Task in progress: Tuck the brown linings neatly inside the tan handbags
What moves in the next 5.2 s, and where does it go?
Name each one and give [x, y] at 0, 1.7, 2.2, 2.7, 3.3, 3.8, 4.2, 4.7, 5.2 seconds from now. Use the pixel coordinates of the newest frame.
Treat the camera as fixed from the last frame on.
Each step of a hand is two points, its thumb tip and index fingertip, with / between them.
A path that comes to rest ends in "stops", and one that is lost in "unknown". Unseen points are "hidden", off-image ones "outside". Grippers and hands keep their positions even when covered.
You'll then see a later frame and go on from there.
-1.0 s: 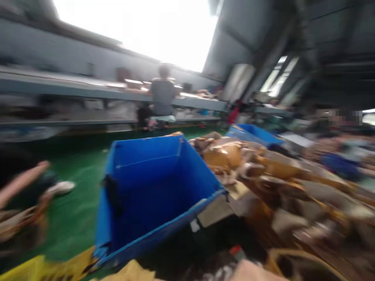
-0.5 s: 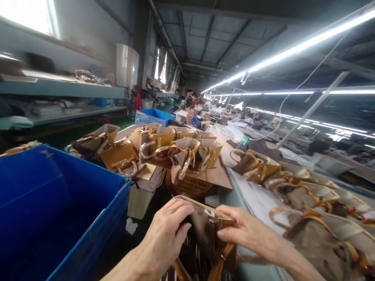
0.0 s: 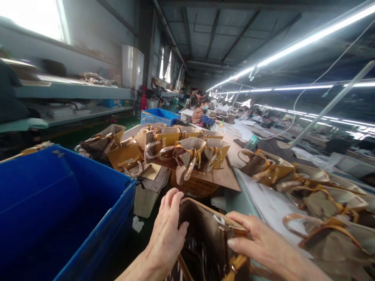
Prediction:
tan handbag with brown lining: [206, 244] [228, 261] [230, 263] [230, 263] [225, 266] [238, 266] [223, 271] [216, 260] [216, 263]
left hand: [179, 222]/[184, 196] [206, 239]/[224, 228] [216, 236]/[223, 224] [217, 241]/[238, 243] [228, 244]/[232, 258] [226, 233]/[226, 241] [202, 225]/[204, 234] [196, 222]/[198, 226] [196, 222]/[197, 227]

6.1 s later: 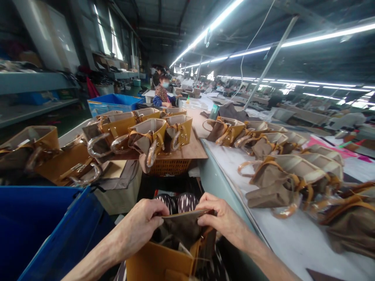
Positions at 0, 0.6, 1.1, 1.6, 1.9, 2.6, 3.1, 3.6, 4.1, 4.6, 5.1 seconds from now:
tan handbag with brown lining: [173, 250] [175, 250] [170, 254] [162, 257] [159, 258] [154, 252] [173, 243] [165, 249] [164, 256] [167, 252] [166, 250]
left hand: [159, 222]/[167, 227] [159, 224]/[167, 228] [160, 225]/[169, 229] [154, 224]/[162, 217] [141, 233]/[151, 219] [193, 264]/[194, 266] [156, 233]/[146, 243] [148, 220]/[161, 202] [152, 226]/[159, 220] [154, 220]/[160, 219] [154, 220]/[161, 217]
right hand: [201, 222]/[198, 224] [198, 219]/[197, 221] [191, 215]/[195, 225] [168, 216]/[168, 230] [166, 216]/[166, 227] [162, 211]/[162, 221] [183, 197]/[187, 207] [175, 210]/[184, 218] [167, 220]/[166, 222] [167, 210]/[164, 219] [161, 212]/[157, 220]

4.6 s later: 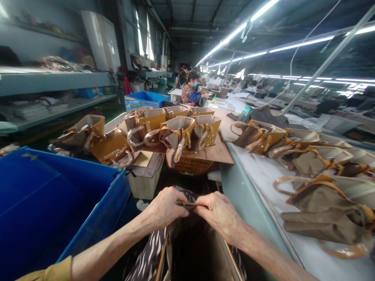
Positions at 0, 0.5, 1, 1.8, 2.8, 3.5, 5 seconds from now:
tan handbag with brown lining: [198, 248] [197, 246] [195, 246] [191, 247] [186, 232] [184, 234] [185, 236]
left hand: [185, 214]/[190, 215] [186, 214]/[191, 213] [176, 208]/[184, 213] [152, 257]/[162, 218] [168, 203]/[177, 194] [191, 207]/[197, 208] [169, 203]/[172, 212]
right hand: [198, 208]/[194, 215] [193, 208]/[188, 215] [192, 207]/[188, 212] [188, 198]/[190, 208] [204, 210]/[201, 219] [204, 208]/[200, 212] [199, 204]/[200, 217]

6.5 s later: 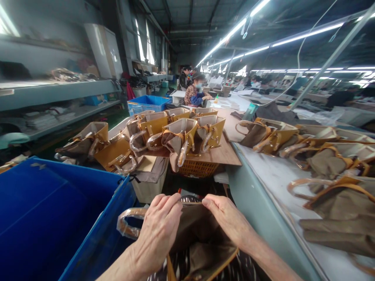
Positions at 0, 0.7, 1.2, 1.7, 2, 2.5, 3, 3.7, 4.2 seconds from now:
tan handbag with brown lining: [196, 242] [195, 244] [193, 242] [194, 244] [195, 242] [189, 244] [180, 242] [175, 251] [168, 255]
left hand: [176, 211]/[185, 212] [177, 207]/[180, 217] [176, 205]/[177, 212] [173, 205]/[174, 211] [173, 205]/[176, 212] [168, 212]/[173, 207] [167, 209]/[167, 215] [162, 213]/[163, 221] [152, 218]/[150, 235]
right hand: [203, 199]/[210, 214] [201, 211]/[197, 208] [201, 208]/[199, 218] [200, 208]/[201, 219] [201, 207]/[201, 216] [186, 206]/[183, 216] [184, 209]/[188, 224] [175, 211]/[180, 227] [166, 219]/[172, 235]

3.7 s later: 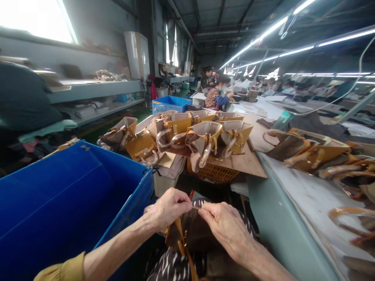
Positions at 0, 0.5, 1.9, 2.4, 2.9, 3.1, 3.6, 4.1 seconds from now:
tan handbag with brown lining: [200, 244] [196, 245] hidden [228, 237] [229, 271] [224, 265] [224, 264] [225, 260]
left hand: [189, 207]/[189, 214] [183, 208]/[180, 223] [216, 219]/[213, 205] [196, 223]/[205, 217] [197, 230]/[205, 237] [196, 226]/[204, 231] [211, 228]/[218, 237] [220, 263]/[223, 278]
right hand: [201, 208]/[205, 223] [193, 212]/[199, 229] unknown

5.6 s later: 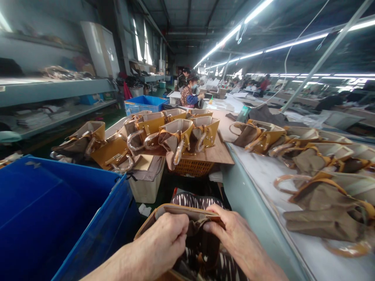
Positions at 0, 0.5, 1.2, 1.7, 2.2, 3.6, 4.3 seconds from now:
tan handbag with brown lining: [187, 246] [188, 243] [186, 240] [184, 235] [185, 236] [180, 245] [186, 232]
left hand: [179, 236]/[180, 245] [176, 216]/[179, 223] [169, 205]/[171, 213] [166, 202]/[169, 206] [168, 202]/[168, 209] [168, 209]/[175, 217] [166, 205]/[171, 184]
right hand: [208, 221]/[207, 225] [209, 213]/[198, 211] [201, 206]/[208, 220] [203, 206]/[207, 219] [204, 206]/[207, 220] [186, 209]/[183, 216] [193, 192]/[189, 197]

